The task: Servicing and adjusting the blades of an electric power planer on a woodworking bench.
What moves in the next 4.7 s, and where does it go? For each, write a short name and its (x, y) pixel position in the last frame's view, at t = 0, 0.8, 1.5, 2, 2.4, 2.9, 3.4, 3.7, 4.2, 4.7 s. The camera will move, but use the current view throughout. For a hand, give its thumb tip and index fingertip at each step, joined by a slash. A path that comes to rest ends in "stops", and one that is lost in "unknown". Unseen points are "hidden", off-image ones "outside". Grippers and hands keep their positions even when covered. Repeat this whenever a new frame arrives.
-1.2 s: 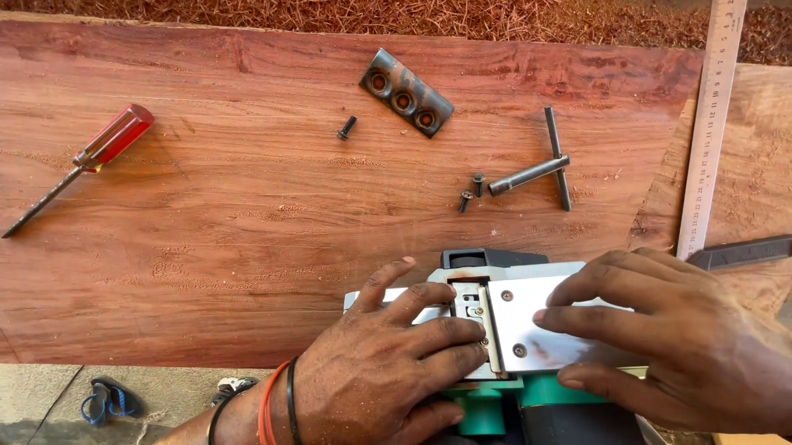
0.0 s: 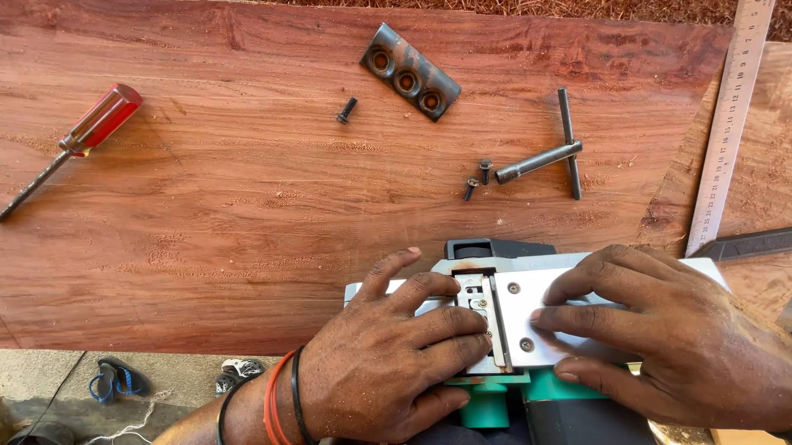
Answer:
metal planer blade with slotted adjusting plate: (479, 319) (480, 320) (495, 348) hidden hidden hidden (501, 321) (492, 317) (490, 316) (496, 321)
left hand: (461, 405)/(484, 353) (457, 405)/(486, 353) (468, 389)/(464, 337) (462, 383)/(457, 340) (474, 384)/(467, 344) (481, 407)/(463, 368) (493, 383)/(480, 358) (486, 390)/(472, 368) (471, 366)/(464, 357) (475, 380)/(469, 369)
right hand: (567, 372)/(544, 321) (565, 371)/(541, 319) (560, 377)/(538, 321) (557, 377)/(534, 315) (552, 374)/(531, 312) (557, 372)/(540, 311) (573, 381)/(552, 313) stops

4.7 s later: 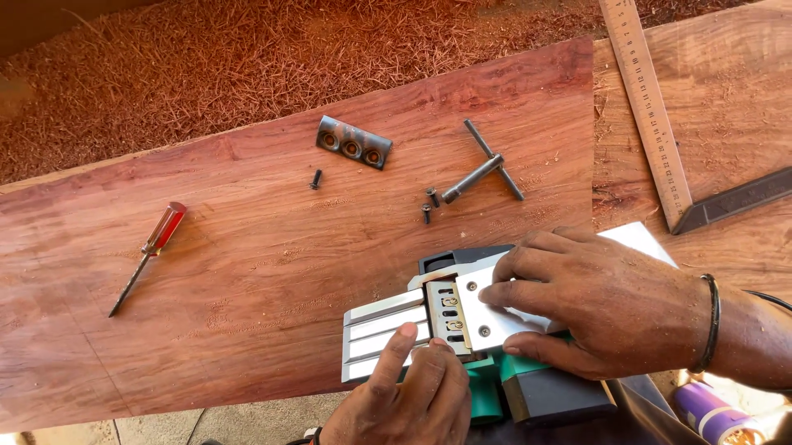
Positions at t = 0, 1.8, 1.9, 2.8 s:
metal planer blade with slotted adjusting plate: (449, 318) (478, 376) (486, 406) outside
left hand: (438, 371)/(433, 363) (463, 429)/(451, 436) outside (397, 437)/(376, 436)
right hand: (509, 351)/(491, 303) outside/(467, 325) outside/(472, 335) outside

